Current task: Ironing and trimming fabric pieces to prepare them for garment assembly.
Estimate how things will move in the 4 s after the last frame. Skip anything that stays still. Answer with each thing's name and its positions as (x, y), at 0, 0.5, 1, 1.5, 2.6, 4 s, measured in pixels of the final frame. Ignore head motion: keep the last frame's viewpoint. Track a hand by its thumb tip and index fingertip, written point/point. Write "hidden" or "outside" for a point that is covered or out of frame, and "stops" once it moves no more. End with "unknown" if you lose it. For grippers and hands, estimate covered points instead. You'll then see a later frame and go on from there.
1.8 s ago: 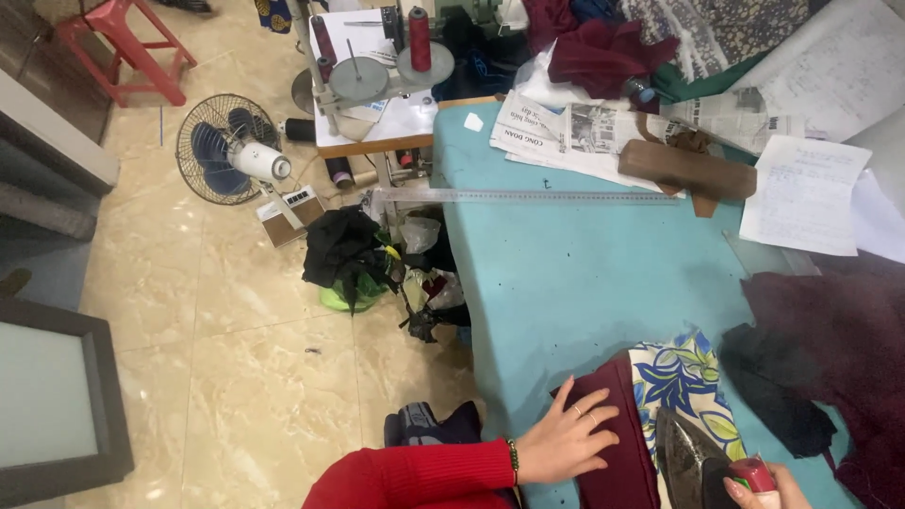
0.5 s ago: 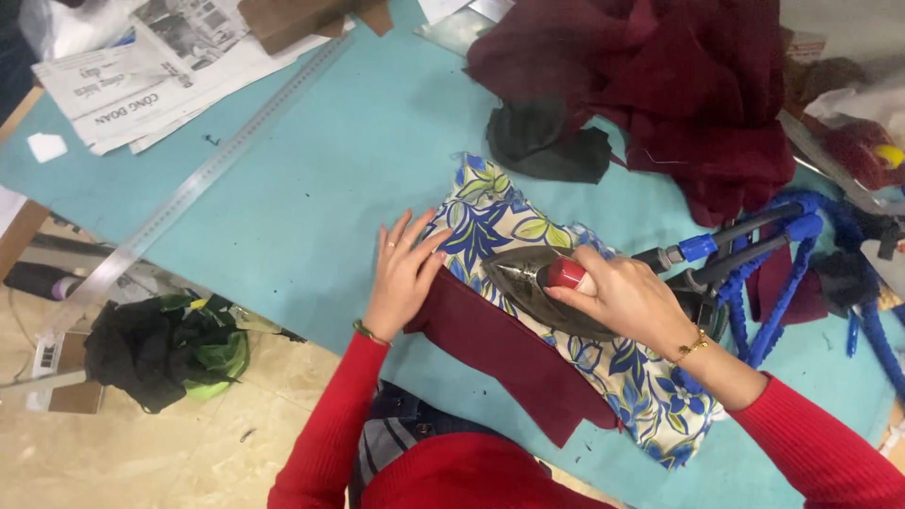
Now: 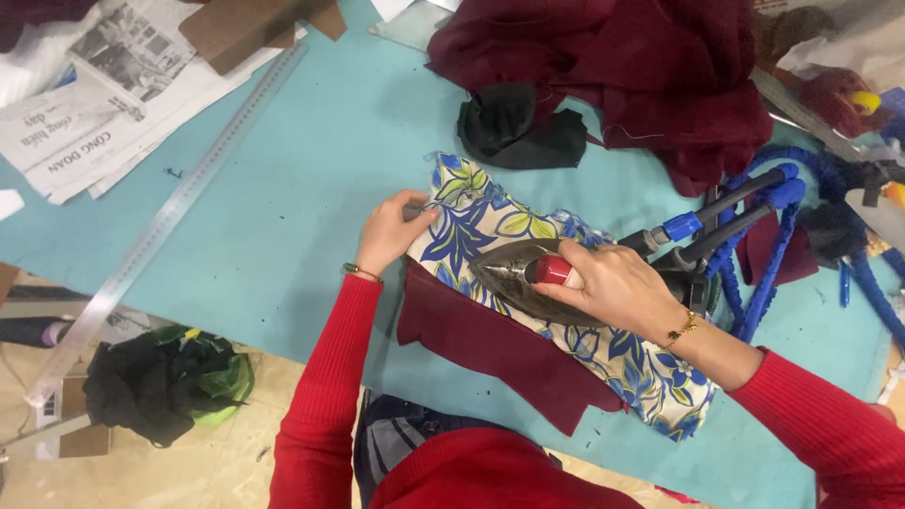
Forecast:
steam iron with red handle: (563, 283) (558, 285) (566, 289) (676, 349) (899, 508) (845, 482)
floral pressing cloth: (563, 294) (563, 294) (561, 300) (570, 296) (577, 298) (679, 156)
maroon and black garment panel: (502, 346) (502, 346) (502, 346) (502, 346) (502, 346) (534, 302)
left hand: (439, 216)/(430, 200) (414, 198)/(422, 194) (440, 223)/(431, 210) (439, 221)/(427, 205) (425, 210)/(414, 212) (456, 217)/(451, 197)
right hand: (542, 290)/(567, 268) (538, 293)/(563, 266) (543, 307)/(561, 271) (652, 376)/(670, 329) (883, 503)/outside (603, 245)/(605, 231)

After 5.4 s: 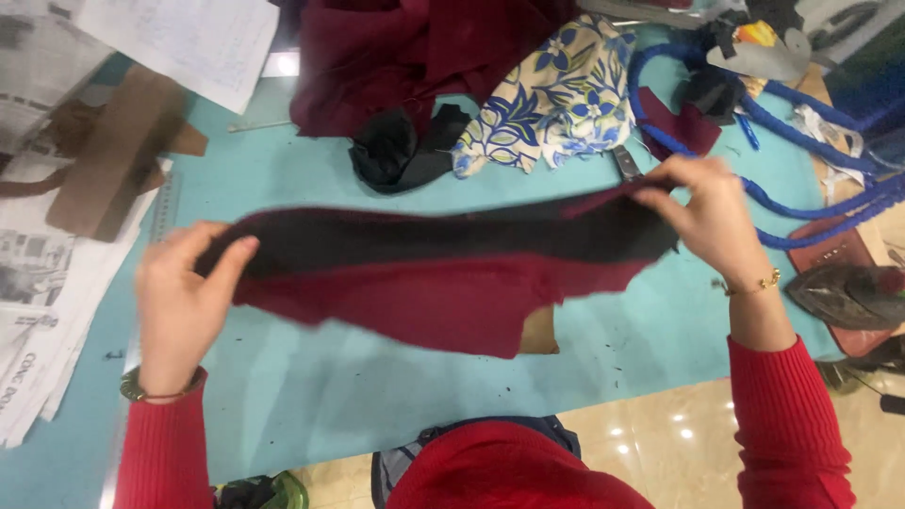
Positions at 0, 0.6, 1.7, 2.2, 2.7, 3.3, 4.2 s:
maroon and black garment panel: (445, 269) (422, 267) (390, 296) (339, 433) (359, 356) (350, 352) (350, 366)
brown tailor's ham: (537, 332) (537, 332) (537, 332) (537, 332) (537, 332) (519, 251) (583, 165)
left hand: (249, 241)/(240, 247) (257, 343)/(273, 336) (228, 343)/(240, 333) (95, 436)/(101, 433) (366, 329)/(333, 296) (405, 331)/(368, 295) (316, 298)/(294, 284)
right hand: (637, 196)/(647, 190) (576, 325)/(559, 315) (569, 291)/(564, 280) (566, 375)/(530, 379) (554, 282)/(567, 264) (573, 240)/(582, 230) (508, 352)/(524, 344)

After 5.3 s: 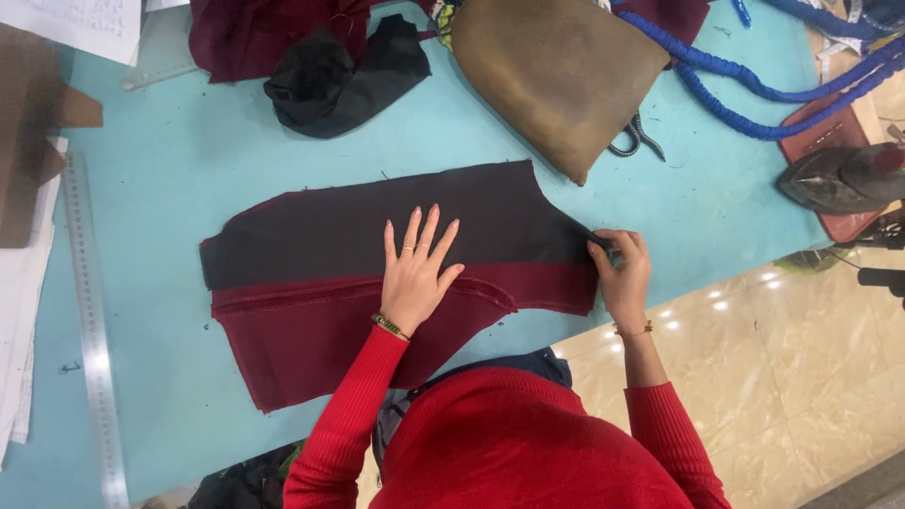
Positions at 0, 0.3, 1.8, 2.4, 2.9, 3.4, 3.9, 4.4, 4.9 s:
maroon and black garment panel: (396, 276) (399, 273) (407, 274) (413, 271) (409, 274) (409, 274) (409, 274) (404, 276) (417, 276)
brown tailor's ham: (554, 73) (554, 73) (554, 73) (565, 69) (560, 39) stops
left hand: (465, 264)/(460, 223) (502, 294)/(497, 249) (526, 291)/(510, 260) (583, 277)/(571, 260) (586, 305)/(556, 283) (487, 247)/(470, 228) (542, 297)/(522, 291) (262, 272)/(195, 282) (255, 296)/(218, 310)
right hand: (590, 243)/(598, 235) (591, 244)/(601, 251) (602, 276)/(606, 269) (559, 162)/(570, 127) (568, 141)/(574, 104) (530, 274)/(525, 260) (552, 304)/(549, 294) (576, 252)/(587, 232) (592, 229)/(599, 231)

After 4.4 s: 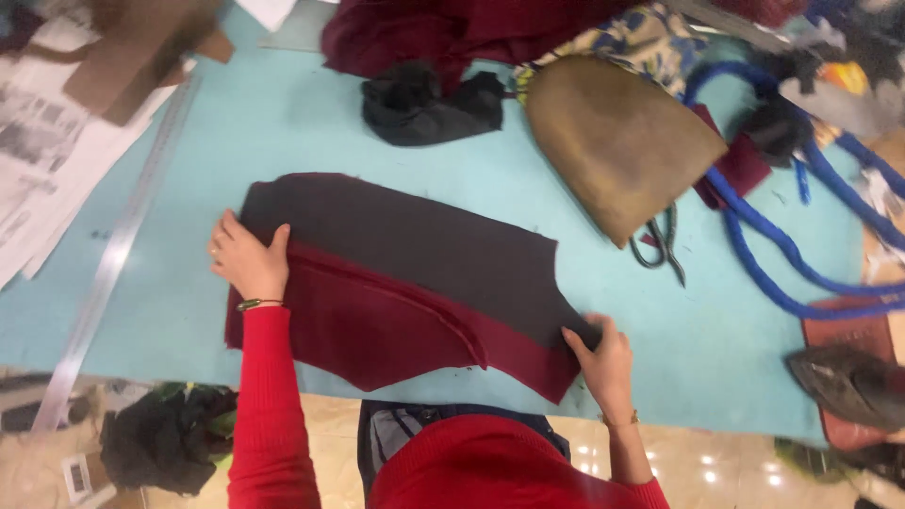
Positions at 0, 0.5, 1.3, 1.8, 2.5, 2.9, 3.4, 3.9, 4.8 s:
maroon and black garment panel: (403, 283) (414, 288) (414, 304) (414, 317) (409, 324) (409, 324) (411, 319) (423, 329) (484, 316)
left hand: (288, 226)/(231, 210) (272, 244)/(237, 242) (250, 329)/(198, 296) (254, 342)/(225, 314) (369, 291)/(342, 260) (266, 302)/(242, 305) (273, 295)/(254, 297) (337, 308)/(339, 306) (551, 332)/(554, 275)
right hand: (565, 332)/(584, 319) (589, 318)/(595, 323) (584, 359)/(591, 333) (593, 361)/(589, 358) (517, 312)/(520, 275) (559, 311)/(569, 274) (557, 310)/(567, 273) (553, 313)/(564, 277) (523, 317)/(547, 272)

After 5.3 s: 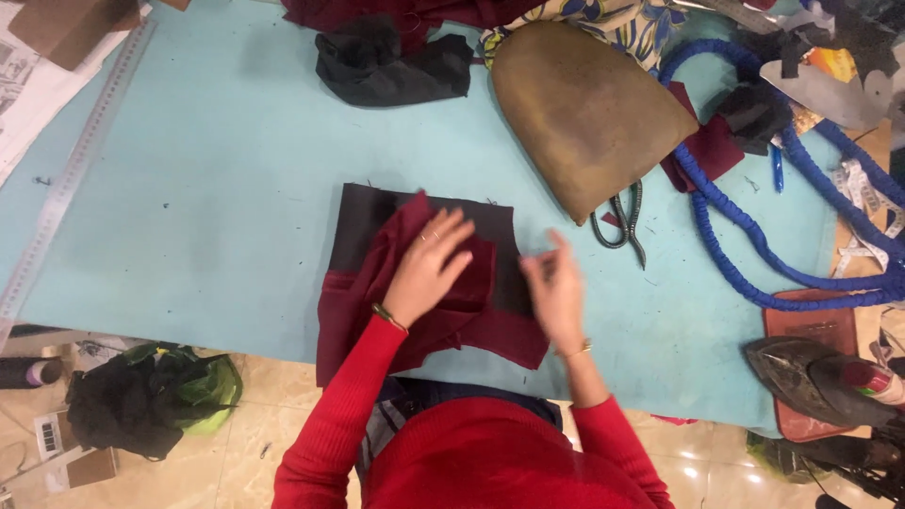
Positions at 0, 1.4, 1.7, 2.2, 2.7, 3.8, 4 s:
large tailor's scissors: (622, 222) (510, 391) (478, 374) (473, 357) (474, 362) (485, 358) (517, 376)
left hand: (471, 259)/(472, 222) (468, 302)/(462, 304) (468, 303)/(463, 303) (468, 305)/(465, 303) (466, 305)/(464, 303) (469, 307)/(463, 304) (473, 310)/(470, 301)
right hand: (528, 260)/(550, 232) (531, 417)/(500, 370) (475, 393)/(468, 360) (464, 373)/(455, 350) (469, 371)/(457, 351) (480, 367)/(471, 351) (520, 381)/(503, 365)

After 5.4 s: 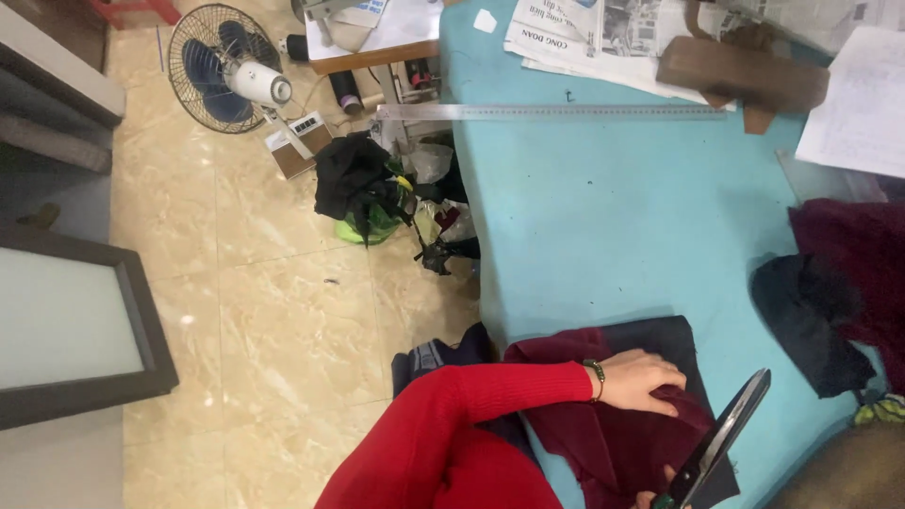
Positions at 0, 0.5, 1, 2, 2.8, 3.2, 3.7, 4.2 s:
maroon and black garment panel: (629, 410) (629, 416) (672, 431) stops
large tailor's scissors: hidden (707, 499) outside outside stops
left hand: (677, 416)/(685, 392) (693, 377)/(696, 370) (724, 380)/(715, 390) (717, 393)/(707, 396) (719, 391)/(710, 402) stops

